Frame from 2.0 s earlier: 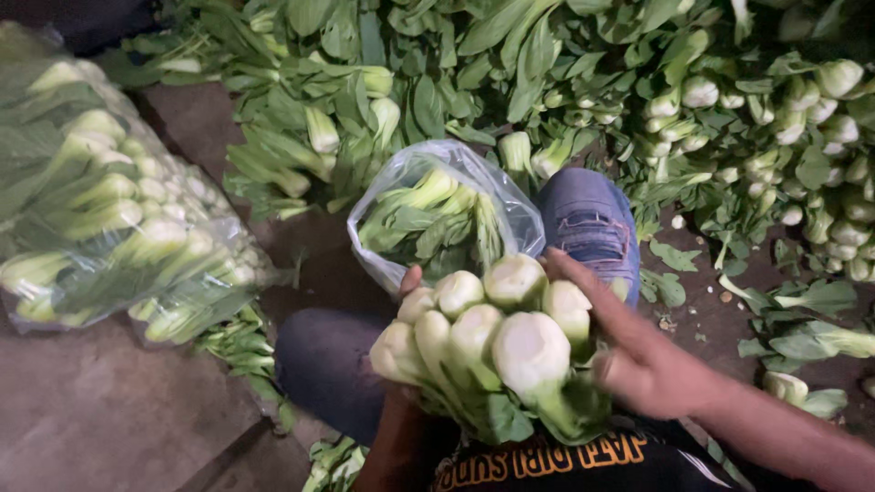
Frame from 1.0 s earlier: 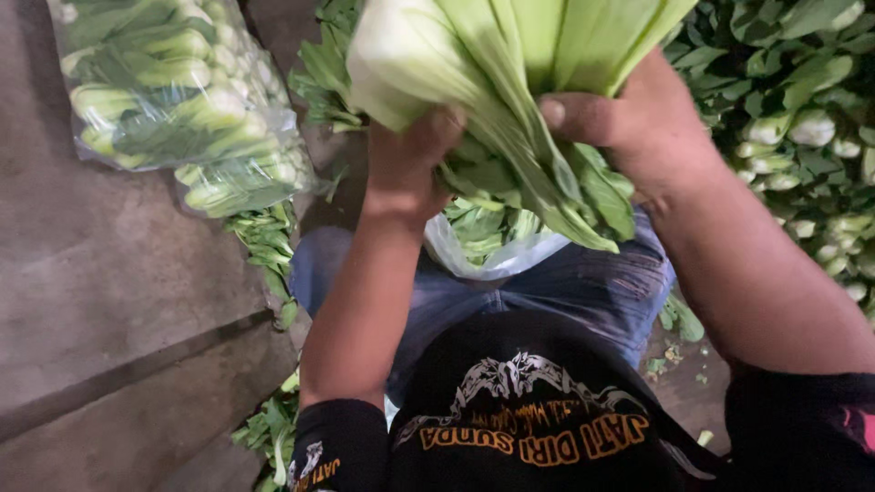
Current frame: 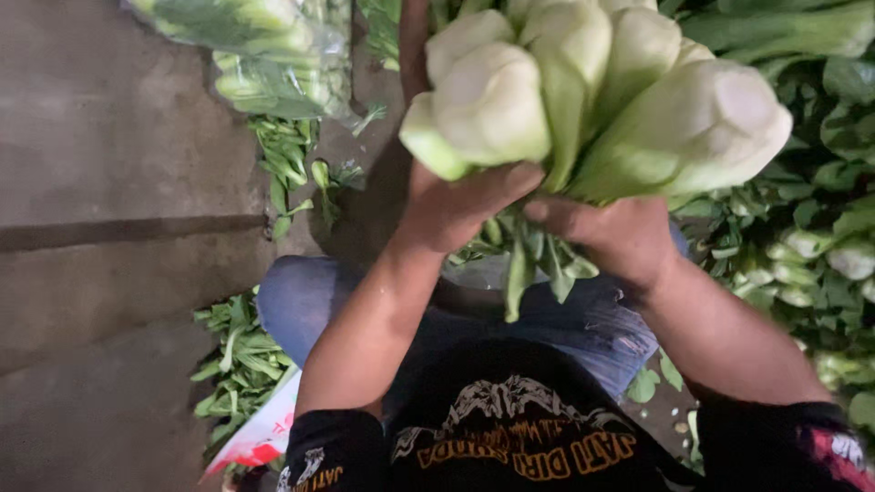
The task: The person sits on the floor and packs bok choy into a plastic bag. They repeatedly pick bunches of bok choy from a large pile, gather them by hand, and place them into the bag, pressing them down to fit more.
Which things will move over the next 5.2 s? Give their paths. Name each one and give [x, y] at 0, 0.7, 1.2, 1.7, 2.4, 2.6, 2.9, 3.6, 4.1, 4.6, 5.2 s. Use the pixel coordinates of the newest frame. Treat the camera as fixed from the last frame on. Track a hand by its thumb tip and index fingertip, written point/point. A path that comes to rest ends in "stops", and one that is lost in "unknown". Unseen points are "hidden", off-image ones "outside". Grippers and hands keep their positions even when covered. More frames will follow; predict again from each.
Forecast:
bunch of bok choy: [581, 123] [809, 213] [818, 220] [506, 171] [466, 213] [465, 203] [460, 212] [460, 198] [458, 189] [481, 180] [482, 191]
open clear plastic bag: [485, 262] [485, 262] [485, 262] [449, 221] [398, 223] [377, 222] [370, 221] [378, 205] [394, 208] [442, 195] [393, 207]
left hand: [535, 166]/[440, 16] [525, 218]/[527, 197] [500, 190]/[514, 159] [401, 217]/[395, 192] [402, 226]/[390, 202] [398, 226]/[388, 202] [402, 223]/[390, 199] [422, 195]/[397, 154] [424, 130]/[423, 132] [416, 117]/[420, 115] [407, 131]/[409, 134]
right hand: [541, 213]/[547, 156] [846, 236]/[823, 195] [763, 271]/[814, 180] [527, 230]/[525, 151] [503, 247]/[488, 156] [496, 234]/[476, 165] [489, 248]/[473, 177] [467, 216]/[462, 141] [450, 196]/[442, 126] [605, 208]/[610, 184] [439, 204]/[438, 139]

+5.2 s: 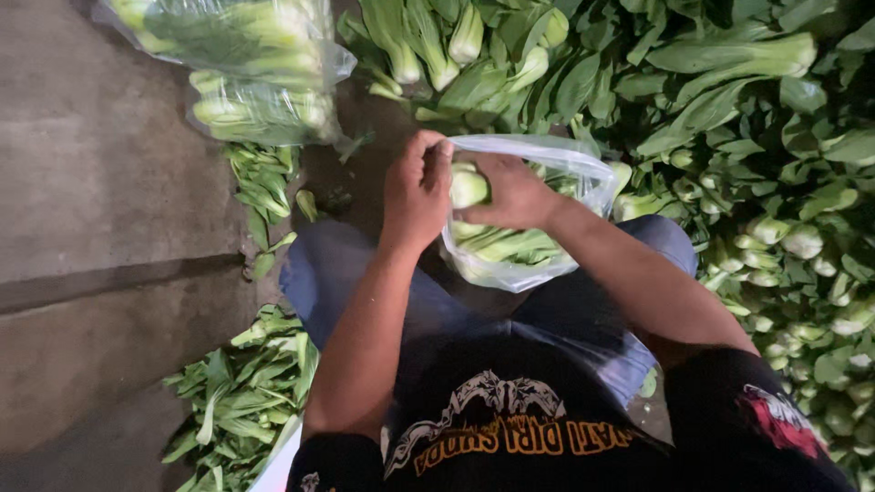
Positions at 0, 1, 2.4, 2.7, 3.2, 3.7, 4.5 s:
bunch of bok choy: [503, 205] [503, 197] [500, 215] [502, 209] [491, 219] [489, 213] [529, 195]
open clear plastic bag: [524, 212] [522, 201] [503, 211] [508, 204] [510, 208] [498, 209] [538, 203]
left hand: [450, 147]/[448, 150] [449, 145]/[440, 138] [441, 238]/[419, 187] [469, 129]/[446, 97] [452, 131]/[449, 129] [434, 141]/[433, 146] [499, 81]/[492, 96]
right hand: [463, 221]/[457, 157] [454, 191]/[452, 142] [461, 216]/[458, 186] [459, 188]/[451, 151] [455, 181]/[450, 150] [489, 226]/[486, 178] [593, 341]/[586, 296]

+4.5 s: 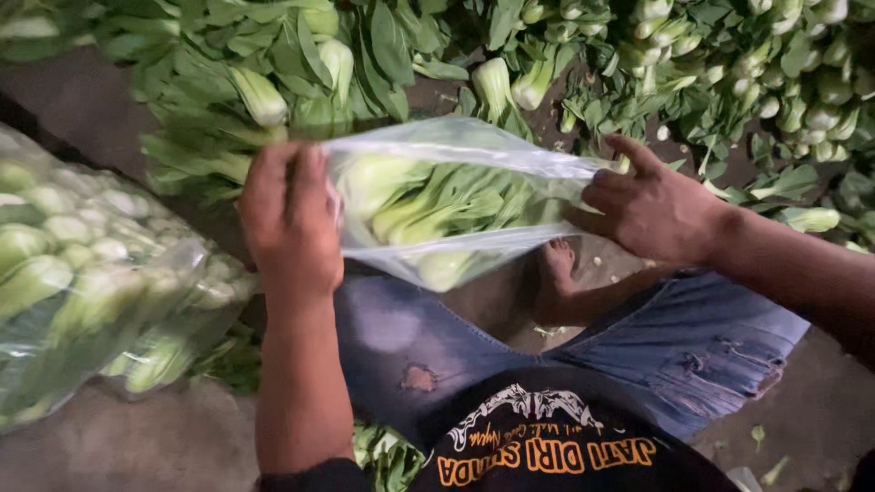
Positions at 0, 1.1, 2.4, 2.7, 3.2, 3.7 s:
small bok choy head: hidden [735, 85] [600, 140] [613, 130] [617, 139] [644, 121]
white-based bok choy head: hidden hidden [748, 24] [732, 125] [672, 141] [685, 103]
left hand: [313, 155]/[322, 170] [296, 125]/[270, 115] [619, 149]/[606, 123] [634, 151]/[623, 121] [635, 155]/[623, 136] [667, 125]/[660, 83]
right hand: [597, 253]/[559, 221] [722, 70]/[728, 84] [731, 36]/[782, 10] [742, 156]/[774, 111] [680, 157]/[678, 125] [697, 118]/[702, 63]

